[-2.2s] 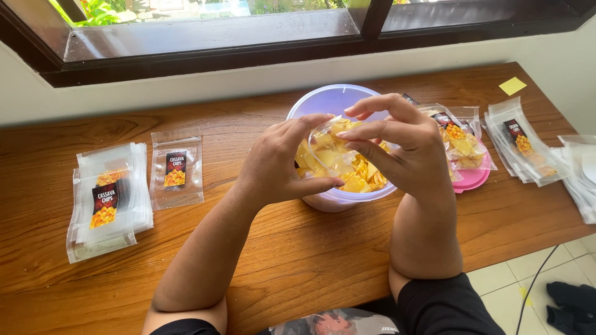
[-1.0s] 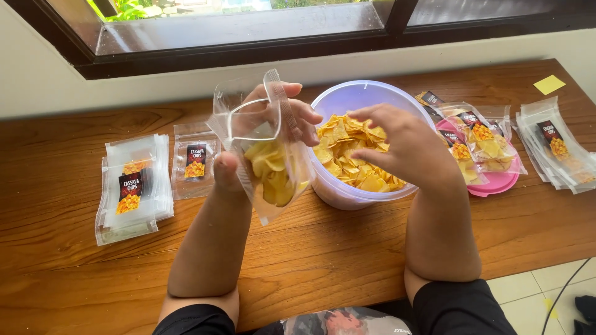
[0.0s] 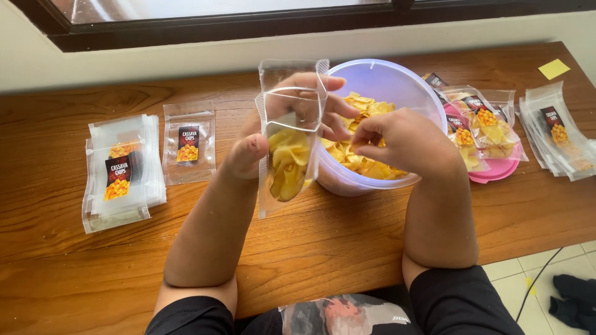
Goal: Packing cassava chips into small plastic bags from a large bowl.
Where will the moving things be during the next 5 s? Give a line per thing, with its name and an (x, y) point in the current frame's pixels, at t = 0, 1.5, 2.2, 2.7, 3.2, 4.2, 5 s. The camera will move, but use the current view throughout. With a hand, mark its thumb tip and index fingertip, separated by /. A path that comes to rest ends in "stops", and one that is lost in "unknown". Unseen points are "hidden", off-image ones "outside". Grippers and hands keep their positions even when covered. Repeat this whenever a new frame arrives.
clear zip bag filled with cassava chips: (290, 140) (334, 131) (285, 111) (320, 128) (324, 127) (354, 140) (337, 138)
left hand: (264, 141)/(340, 85) (359, 162)/(345, 91) (311, 137)/(274, 58) (353, 147)/(341, 79) (357, 154)/(349, 80) (375, 179)/(372, 105) (363, 168)/(359, 92)
right hand: (360, 150)/(358, 149) (366, 119)/(369, 115) (364, 134)/(363, 104) (353, 178)/(346, 165) (350, 174)/(356, 168) (396, 121)/(394, 121) (349, 166)/(339, 150)

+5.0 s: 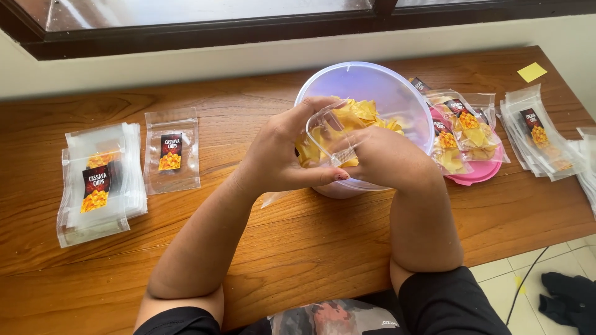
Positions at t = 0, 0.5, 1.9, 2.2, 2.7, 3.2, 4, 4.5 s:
clear zip bag filled with cassava chips: (319, 147) (322, 145) (327, 147) stops
right hand: (335, 174)/(324, 158) (338, 174)/(320, 156) (351, 148)/(327, 144) (365, 125)/(349, 120) (381, 120)/(362, 106) (381, 122)/(373, 110) (391, 110)/(406, 94) (376, 123)/(393, 137)

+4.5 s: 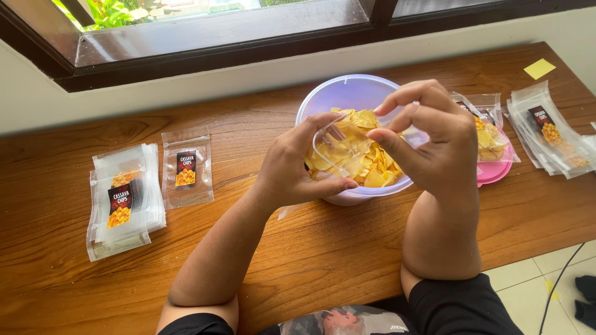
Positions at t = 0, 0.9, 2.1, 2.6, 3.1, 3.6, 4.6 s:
clear zip bag filled with cassava chips: (331, 154) (314, 132) (311, 145) (312, 156) (309, 151) (306, 168) (305, 157)
left hand: (354, 186)/(338, 119) (306, 147)/(286, 88) (332, 157)/(311, 120) (337, 169)/(322, 132) (306, 131)/(303, 131) (310, 136)/(314, 136) (306, 136)/(309, 130)
right hand: (369, 130)/(388, 142) (330, 149)/(328, 91) (341, 155)/(336, 134) (344, 169)/(341, 166) (331, 165)/(323, 138) (332, 176)/(316, 160) (338, 136)/(336, 133)

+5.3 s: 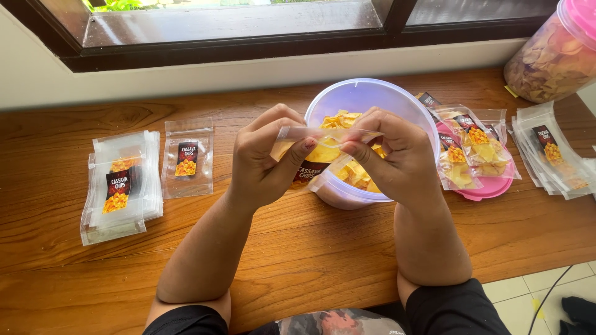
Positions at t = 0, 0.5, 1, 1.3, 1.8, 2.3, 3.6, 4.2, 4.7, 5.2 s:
clear zip bag filled with cassava chips: (315, 158) (312, 160) (310, 160) (310, 161) (310, 167) (308, 166) (473, 85) (483, 130) (398, 93) (398, 93)
clear zip bag with cassava chips label: (187, 158) (187, 158) (187, 158) (187, 158) (187, 158) (187, 158) (187, 158) (187, 158) (192, 161) (219, 138)
left hand: (312, 138)/(320, 138) (320, 140)/(315, 145) (324, 147)/(312, 153) (325, 148)/(309, 157) (315, 145)/(304, 145) (315, 148)/(305, 142) (304, 129)/(299, 135) (235, 121)/(205, 110) (224, 151)/(177, 127) (217, 110)/(209, 105)
right hand: (346, 142)/(345, 144) (335, 146)/(336, 146) (329, 147)/(332, 150) (328, 150)/(327, 151) (338, 140)/(336, 143) (337, 141)/(332, 143) (491, 90)/(517, 55) (485, 124)/(504, 117) outside/(594, 99) outside

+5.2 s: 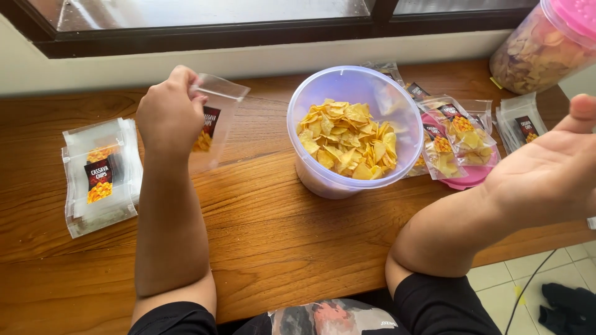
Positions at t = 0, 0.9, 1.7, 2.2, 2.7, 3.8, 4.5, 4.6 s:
clear zip bag with cassava chips label: (205, 126) (247, 108) (271, 109) (252, 111) (266, 104) (247, 102) (290, 135) (294, 132)
left hand: (201, 96)/(193, 90) (280, 111)/(237, 123) (295, 155)/(281, 151) (295, 143)/(286, 158) (281, 141)/(271, 156) (300, 145)/(289, 156) (301, 159)/(283, 83) (294, 149)/(275, 73)
right hand: outside/(591, 129) (324, 123)/(328, 121) (302, 158)/(305, 140) (305, 150)/(300, 122) (291, 139)/(304, 159) (306, 135)/(277, 122) (311, 163)/(309, 116) (313, 162)/(313, 115)

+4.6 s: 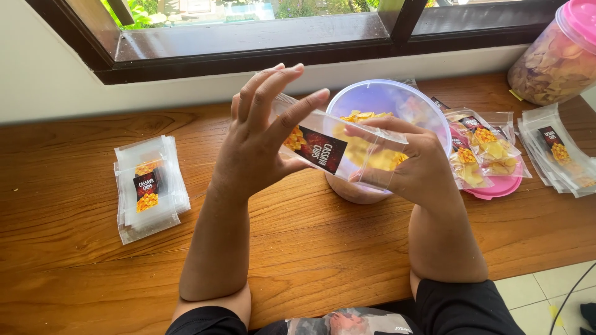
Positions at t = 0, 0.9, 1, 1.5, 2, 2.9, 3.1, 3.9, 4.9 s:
clear zip bag with cassava chips label: (331, 147) (342, 130) (337, 134) (315, 136) (277, 126) (297, 153) (299, 149) (336, 144) (334, 142)
left hand: (336, 161)/(323, 95) (299, 191)/(282, 114) (342, 210)/(325, 124) (358, 170)/(366, 119) (305, 154)/(300, 104) (329, 193)/(306, 116) (333, 187)/(309, 114) (365, 179)/(361, 112) (361, 177)/(352, 105)
right hand: (351, 174)/(352, 131) (375, 164)/(374, 121) (368, 166)/(365, 121) (342, 170)/(344, 140) (367, 166)/(365, 127) (394, 177)/(384, 171) (383, 170)/(380, 169) (377, 146)/(375, 139) (391, 181)/(391, 128)

